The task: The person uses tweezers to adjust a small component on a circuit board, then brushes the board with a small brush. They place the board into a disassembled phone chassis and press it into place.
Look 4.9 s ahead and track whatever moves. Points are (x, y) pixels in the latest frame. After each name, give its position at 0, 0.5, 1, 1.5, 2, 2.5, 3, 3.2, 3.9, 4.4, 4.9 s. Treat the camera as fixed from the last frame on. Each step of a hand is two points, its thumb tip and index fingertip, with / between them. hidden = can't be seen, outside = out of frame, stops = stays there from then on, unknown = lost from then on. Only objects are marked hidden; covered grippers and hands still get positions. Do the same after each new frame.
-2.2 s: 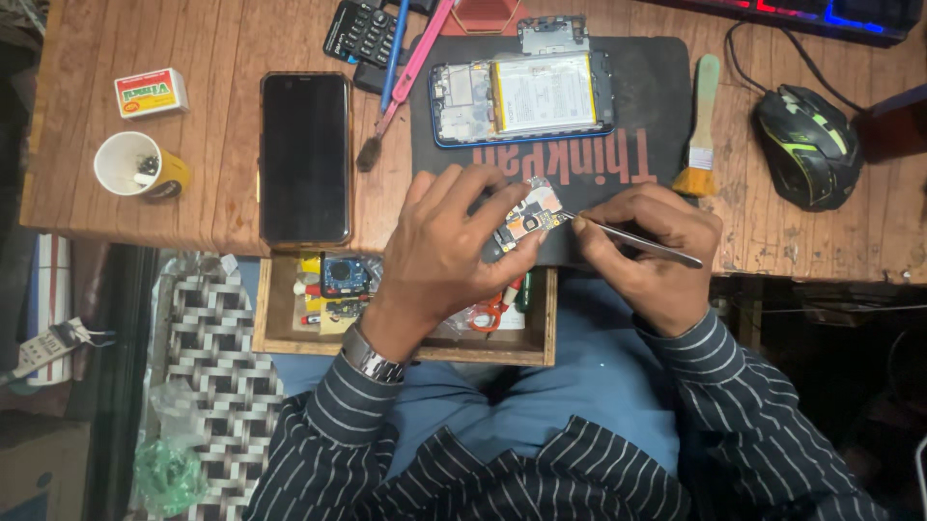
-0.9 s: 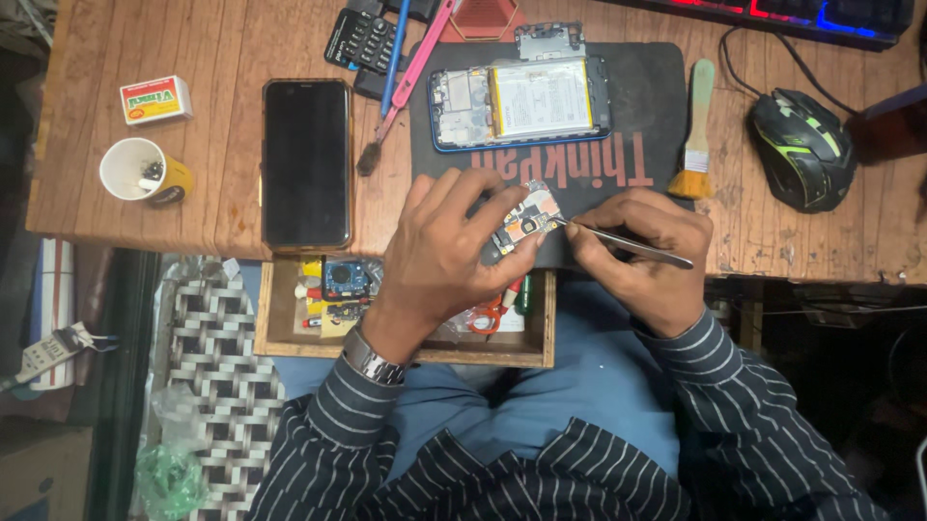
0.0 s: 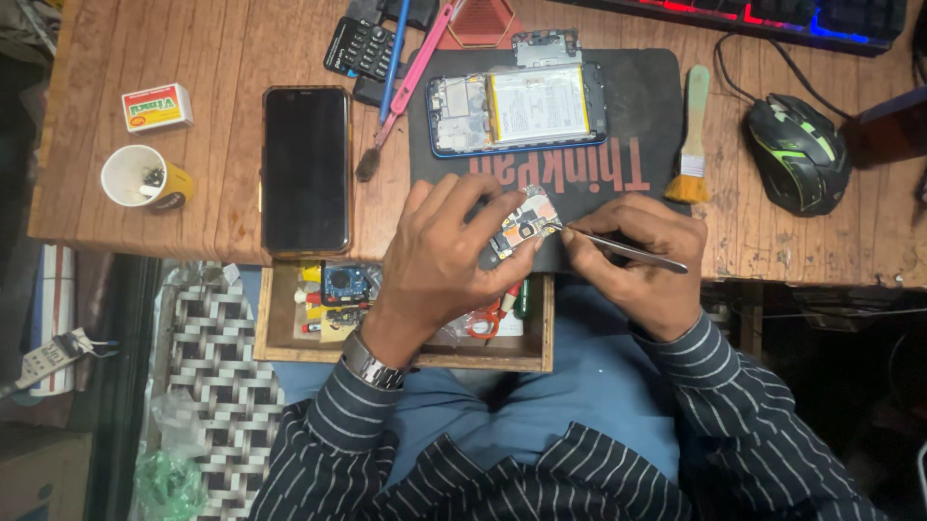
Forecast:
small phone circuit board: (526, 221) (523, 225) (517, 233) (514, 231) (514, 237) (514, 236) (506, 235) stops
metal tweezers: (621, 247) (633, 239) (665, 204) (607, 193) stops
small brush with pale green handle: (692, 136) (692, 136) (692, 136) (692, 136) (694, 157) (657, 181) (530, 254) (515, 272) (525, 229) (550, 255) (546, 253)
left hand: (532, 247)/(517, 198) (530, 250)/(516, 200) (525, 257)/(509, 209) (522, 255)/(507, 208) (522, 261)/(509, 212) (514, 262)/(509, 210) stops
right hand: (575, 233)/(580, 226) (583, 217)/(590, 209) (655, 175)/(652, 147) (678, 182)/(702, 137) (696, 196)/(726, 153) (634, 212)/(665, 187) (566, 248)/(556, 227) (562, 249)/(556, 233) (538, 246)/(550, 218) (544, 259)/(545, 234) (529, 249)/(534, 227)

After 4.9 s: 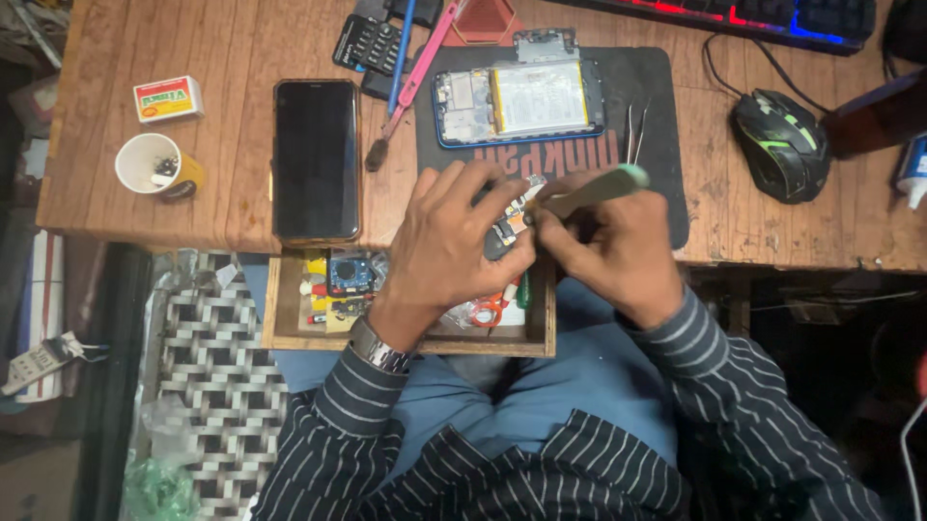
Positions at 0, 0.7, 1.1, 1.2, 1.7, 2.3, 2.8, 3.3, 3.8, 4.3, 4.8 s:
small brush with pale green handle: (585, 192) (573, 189) (576, 193) (580, 192) (590, 179) (591, 183) (599, 171) (601, 170) (592, 178) (591, 182) (585, 187)

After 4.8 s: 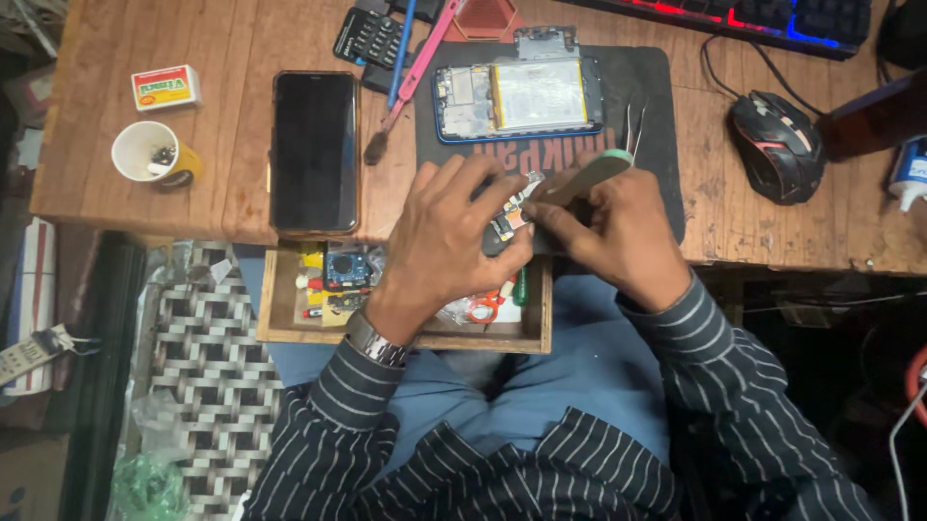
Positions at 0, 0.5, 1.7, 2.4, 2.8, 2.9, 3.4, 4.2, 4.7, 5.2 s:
small phone circuit board: (514, 210) (514, 209) (528, 208) (527, 209) (528, 208) stops
small brush with pale green handle: (582, 179) (583, 177) (798, 125) (688, 143) stops
left hand: (523, 233)/(521, 181) (525, 233)/(521, 181) (525, 232)/(534, 167) (528, 238)/(524, 143) (526, 239)/(522, 146) (526, 238)/(523, 147) (528, 235)/(520, 135) (533, 230)/(518, 135) (532, 233)/(524, 178) (531, 234)/(525, 186)
right hand: (539, 212)/(545, 195) (540, 210)/(545, 195) (709, 118)/(726, 118) (633, 204)/(661, 139) (559, 239)/(557, 174) (559, 237)/(562, 177) (566, 242)/(565, 183) (564, 227)/(558, 185) stops

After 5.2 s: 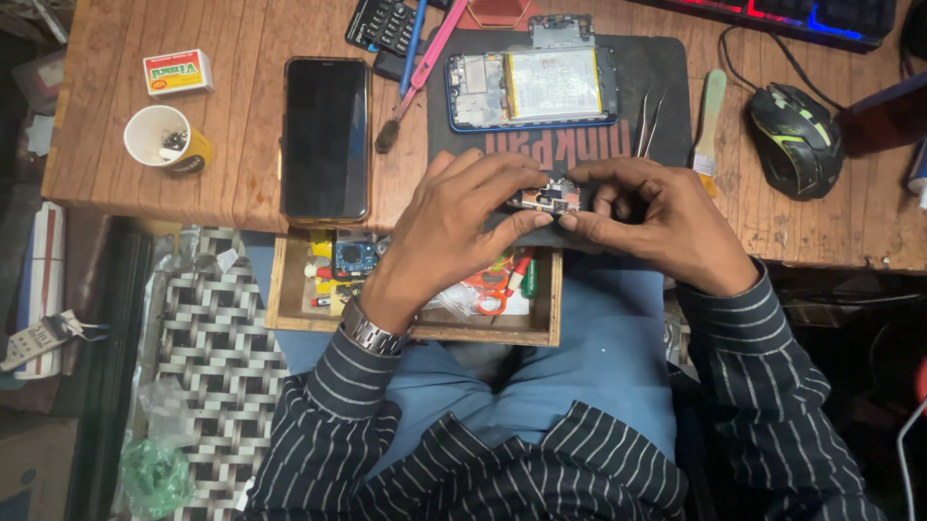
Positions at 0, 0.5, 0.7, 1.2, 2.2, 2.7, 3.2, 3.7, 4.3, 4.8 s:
left hand: (544, 224)/(540, 177) (546, 224)/(539, 177) (545, 225)/(540, 178) (545, 225)/(539, 179) (545, 234)/(539, 172) (541, 240)/(542, 153) (545, 244)/(542, 147) (541, 246)/(537, 139) (550, 250)/(546, 148) (546, 246)/(534, 131)
right hand: (573, 225)/(573, 181) (574, 225)/(574, 180) (574, 225)/(574, 181) (575, 225)/(574, 181) (574, 231)/(570, 181) (574, 237)/(568, 180) (572, 237)/(572, 176) (660, 160)/(678, 118) (668, 176)/(698, 152) (666, 173)/(678, 142)

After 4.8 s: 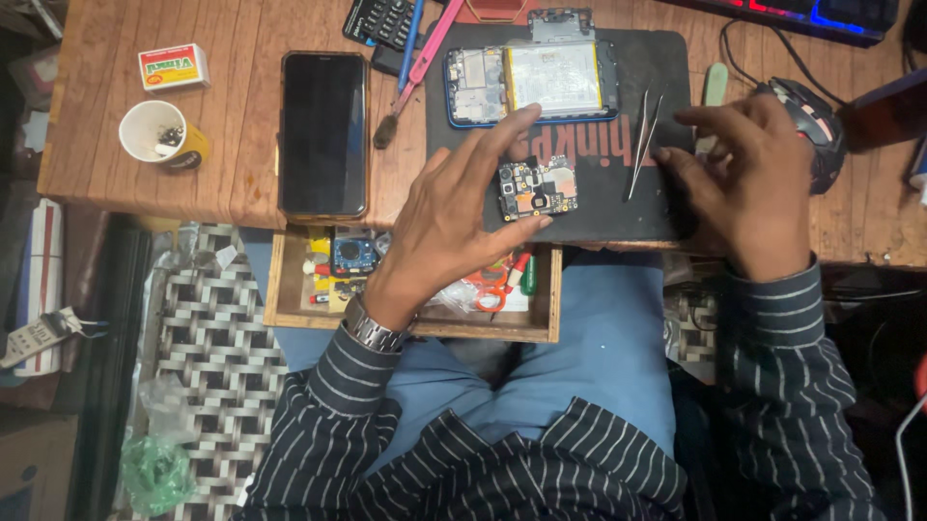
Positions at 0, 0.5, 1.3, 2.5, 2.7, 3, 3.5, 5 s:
small phone circuit board: (537, 188) (534, 186) (542, 178) (523, 169) (525, 168) (521, 159) (448, 101) (472, 92)
metal tweezers: (643, 143) (635, 135) (684, 148) (642, 146) stops
phone chassis with white battery: (532, 82) (532, 82) (532, 82) (522, 81) (526, 82) (530, 82) (539, 79) (547, 198)
left hand: (544, 230)/(531, 105) (540, 223)/(538, 145) (543, 202)/(528, 165) (514, 187)/(519, 157) (515, 190)/(520, 157) (510, 180)/(513, 144) (455, 136)/(435, 93) (475, 130)/(454, 80)
right hand: (670, 156)/(683, 122) (655, 146)/(635, 135) (692, 107)/(707, 107) (573, 131)/(575, 27) (571, 128)/(571, 36) (580, 132)/(577, 36) (596, 131)/(609, 43) (573, 265)/(610, 200)

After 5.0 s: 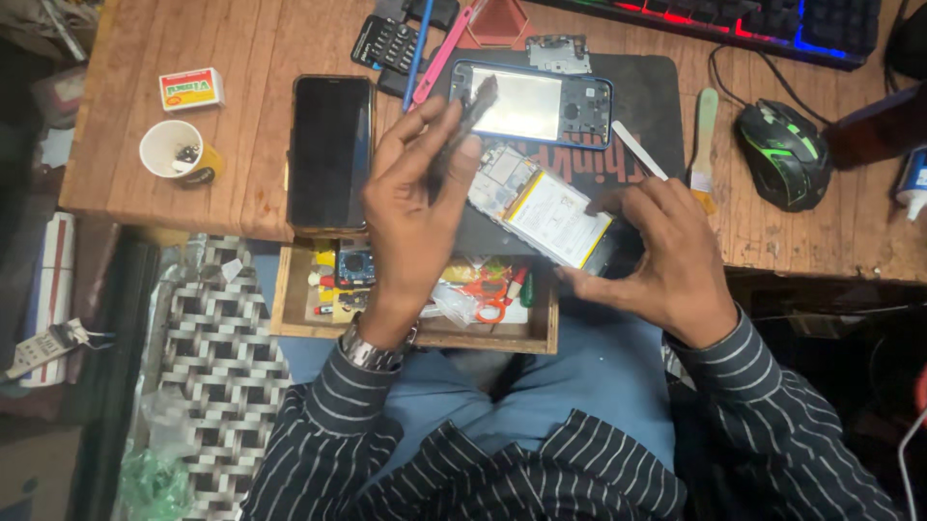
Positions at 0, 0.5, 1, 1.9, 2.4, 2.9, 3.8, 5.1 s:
small phone circuit board: (472, 113) (440, 79) (459, 109) (443, 120) (436, 114) (432, 109) (468, 128) (510, 144)
left hand: (475, 148)/(456, 101) (430, 124)/(440, 92) (439, 146)/(424, 100) (432, 133)/(396, 84) (428, 127)/(410, 92) (424, 126)/(406, 92) (467, 141)/(444, 117) (489, 154)/(475, 156)
right hand: (570, 276)/(604, 214) (579, 258)/(604, 187) (578, 155)/(569, 136) (533, 143)/(543, 134) (539, 134)/(540, 121) (498, 149)/(496, 130) (585, 114)/(601, 112) (593, 119)/(585, 107)

